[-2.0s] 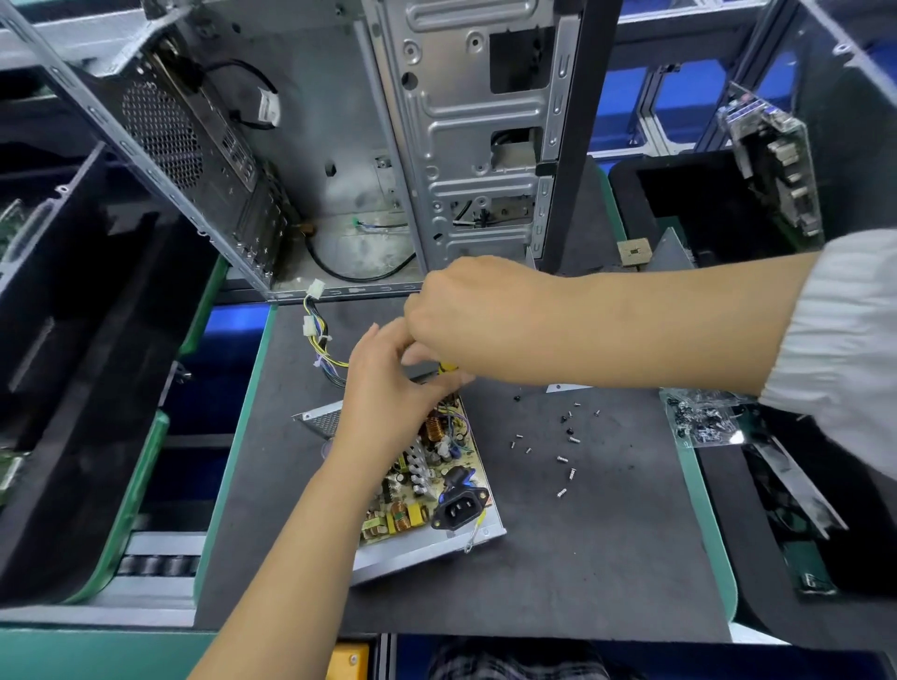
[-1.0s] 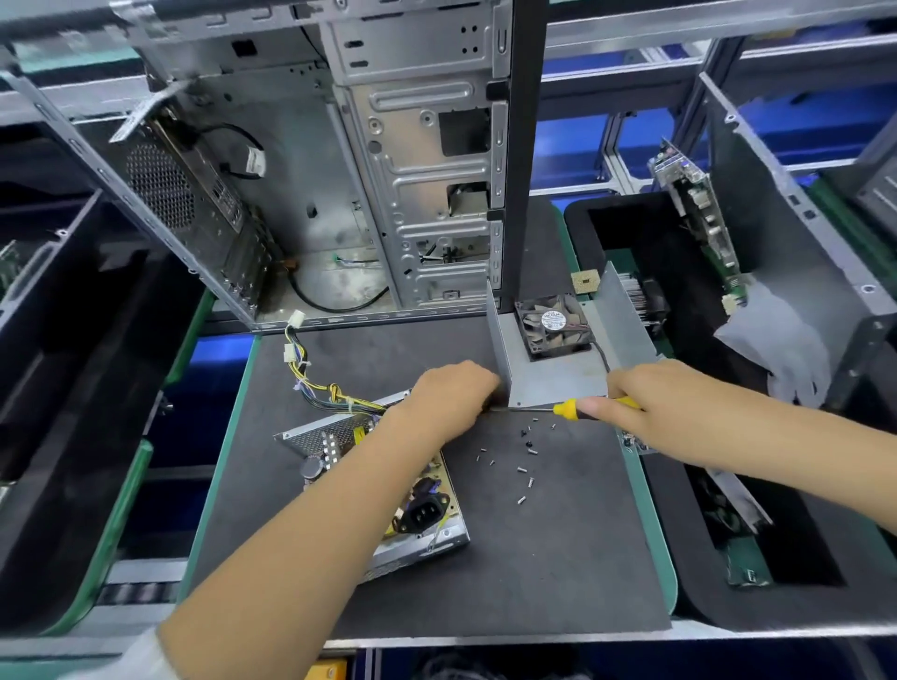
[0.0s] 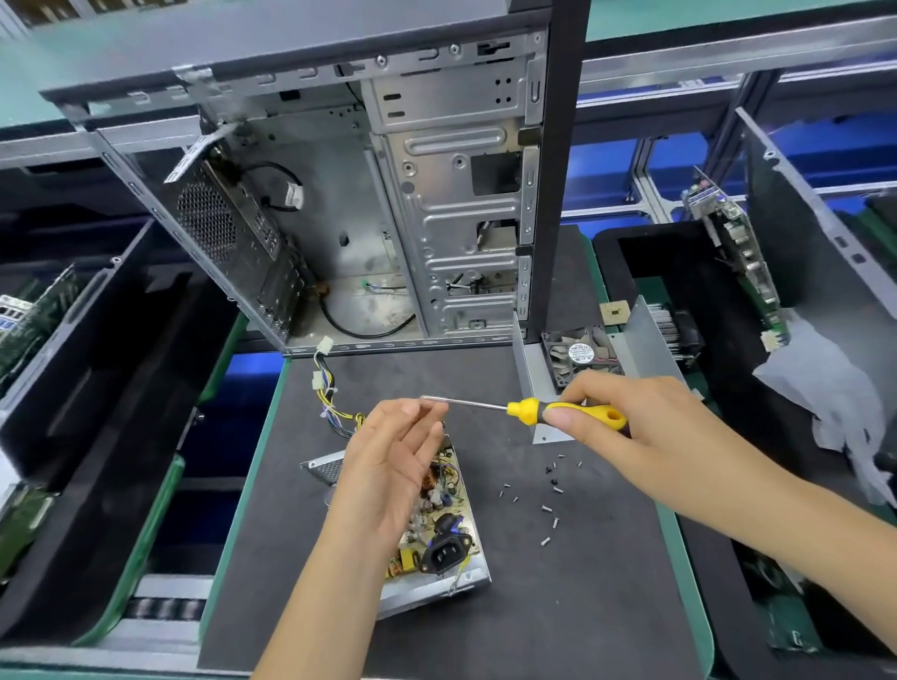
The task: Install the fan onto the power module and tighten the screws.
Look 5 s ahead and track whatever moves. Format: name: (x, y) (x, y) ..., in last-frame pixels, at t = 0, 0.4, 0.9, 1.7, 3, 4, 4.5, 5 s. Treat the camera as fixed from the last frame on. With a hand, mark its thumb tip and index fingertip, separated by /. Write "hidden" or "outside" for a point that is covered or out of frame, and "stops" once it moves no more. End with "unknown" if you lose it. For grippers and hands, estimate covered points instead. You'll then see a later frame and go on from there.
yellow-handled screwdriver: (531, 411) (528, 416) (517, 426) (520, 426) (502, 410) (479, 489) (468, 496) (466, 495)
power module circuit board in metal tray: (415, 522) (415, 522) (415, 522) (415, 522) (415, 522) (399, 517) stops
left hand: (419, 407)/(415, 407) (413, 413)/(411, 409) (402, 397)/(412, 401) (408, 396)/(418, 408) (406, 397)/(429, 403) (425, 496)/(430, 557) (425, 495)/(431, 554) (466, 519)/(455, 496)
right hand: (549, 410)/(560, 434) (548, 418)/(562, 440) (540, 430)/(549, 448) (536, 430)/(554, 444) (525, 397)/(535, 404) (454, 464)/(476, 468) (442, 474)/(467, 476) (443, 469)/(478, 469)

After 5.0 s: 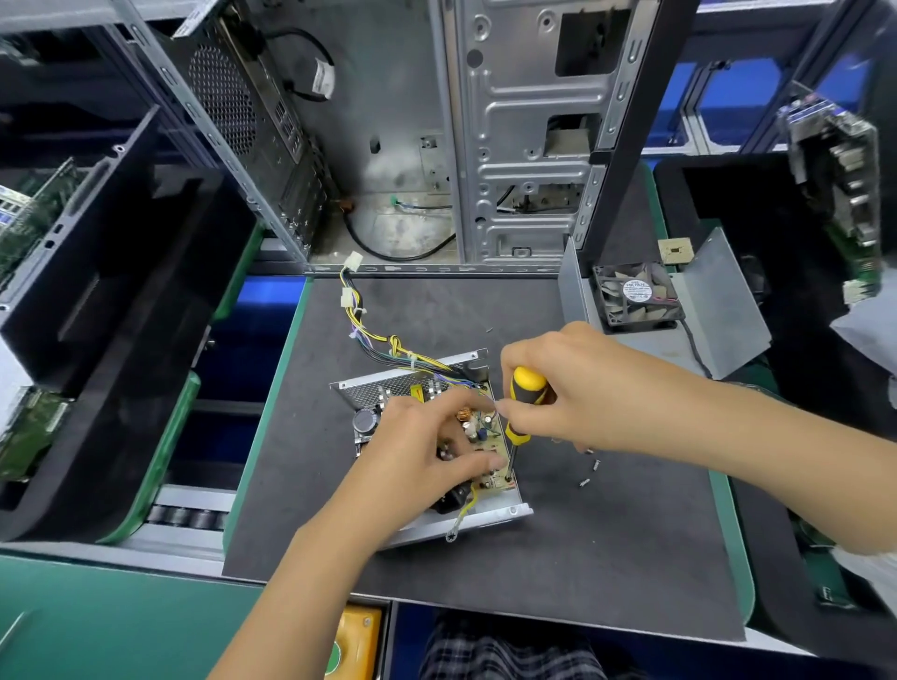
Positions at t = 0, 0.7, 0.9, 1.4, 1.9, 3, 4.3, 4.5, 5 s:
yellow-handled screwdriver: (519, 428) (509, 436) (512, 425) (523, 436) (509, 404) (510, 441) (524, 448) (552, 437) (605, 426)
left hand: (511, 453)/(500, 429) (526, 456)/(511, 452) (544, 448)/(540, 419) (542, 456)/(528, 443) (541, 452)/(518, 422) (526, 452)/(529, 422) (476, 508)/(484, 470) (490, 481)/(485, 453) (505, 492)/(526, 467)
right hand: (495, 398)/(533, 401) (488, 411)/(489, 395) (473, 380)/(520, 373) (511, 387)/(508, 393) (473, 420)/(535, 394) (510, 405)/(475, 397) (451, 423)/(560, 397) (518, 394)/(589, 378) (640, 431)/(624, 448)

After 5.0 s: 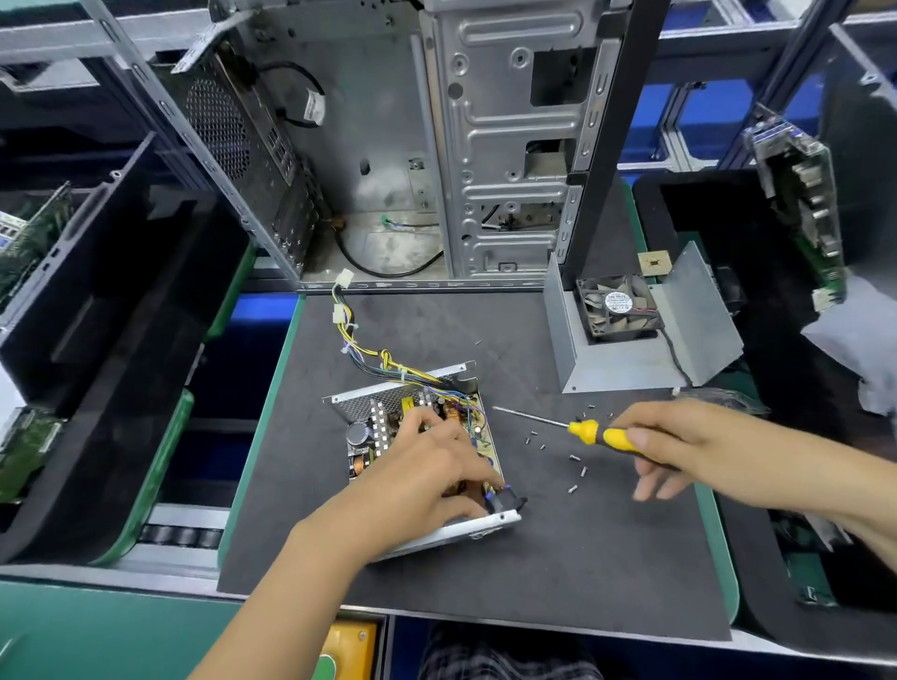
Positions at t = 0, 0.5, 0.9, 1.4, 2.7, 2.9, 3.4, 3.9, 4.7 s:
yellow-handled screwdriver: (589, 432) (518, 432) (586, 422) (580, 413) (505, 414) (512, 423) (462, 374) (431, 417) (426, 450)
left hand: (495, 499)/(514, 475) (495, 478)/(496, 463) (495, 456)/(513, 428) (495, 462)/(523, 433) (471, 465)/(455, 511) (462, 470)/(444, 505) (441, 437)/(437, 471) (426, 429)/(445, 465) (412, 456)/(422, 467)
right hand: (622, 436)/(607, 453) (507, 461)/(521, 464) (580, 442)/(584, 442) (578, 432)/(576, 424) (485, 440)/(485, 440) (490, 455)/(498, 459) (442, 407)/(441, 406) (419, 451)/(425, 441) (435, 462)/(452, 460)

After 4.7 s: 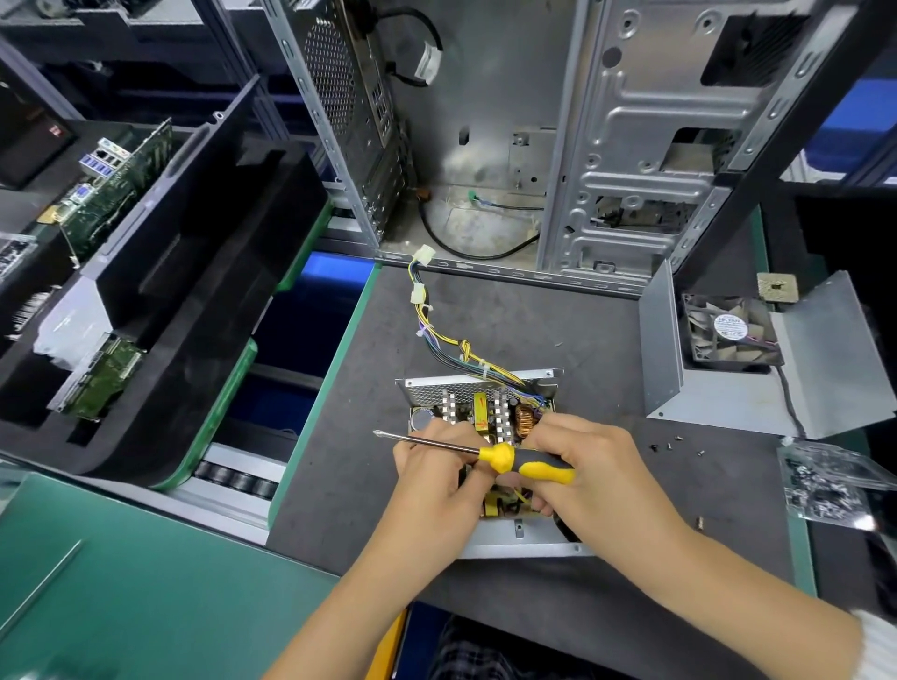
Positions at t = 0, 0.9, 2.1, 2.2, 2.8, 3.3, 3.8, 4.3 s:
yellow-handled screwdriver: (499, 457) (498, 455) (501, 450) (507, 455) (511, 494) (530, 531) (529, 528) (523, 523)
left hand: (480, 458)/(495, 476) (504, 480)/(519, 486) (520, 497)/(513, 516) (519, 498)/(518, 519) (450, 493)/(470, 512) (442, 607)/(479, 500) (413, 542)/(479, 495) (465, 474)/(509, 492)
right hand: (507, 471)/(527, 473) (495, 514)/(523, 485) (507, 534)/(515, 505) (513, 530)/(524, 518) (504, 529)/(534, 497) (558, 498)/(521, 521) (541, 524)/(536, 531) (533, 560)/(549, 531)

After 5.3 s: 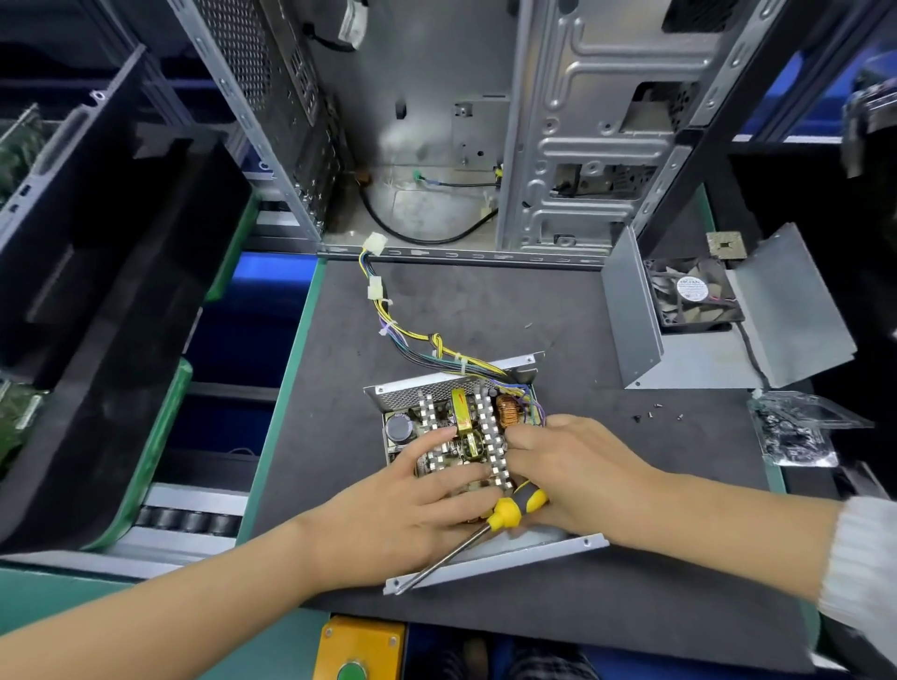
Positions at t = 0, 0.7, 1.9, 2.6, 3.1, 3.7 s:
yellow-handled screwdriver: (505, 515) (604, 468) (592, 479) (600, 484) (584, 481) (561, 480)
left hand: (447, 492)/(470, 489) (460, 499)/(497, 494) (460, 493)/(497, 495) (481, 507)/(479, 515) (475, 512)/(474, 505) (461, 513)/(457, 505)
right hand: (502, 536)/(510, 482) (610, 489)/(585, 455) (589, 501)/(597, 460) (604, 508)/(598, 469) (589, 505)/(589, 483) (562, 501)/(585, 482)

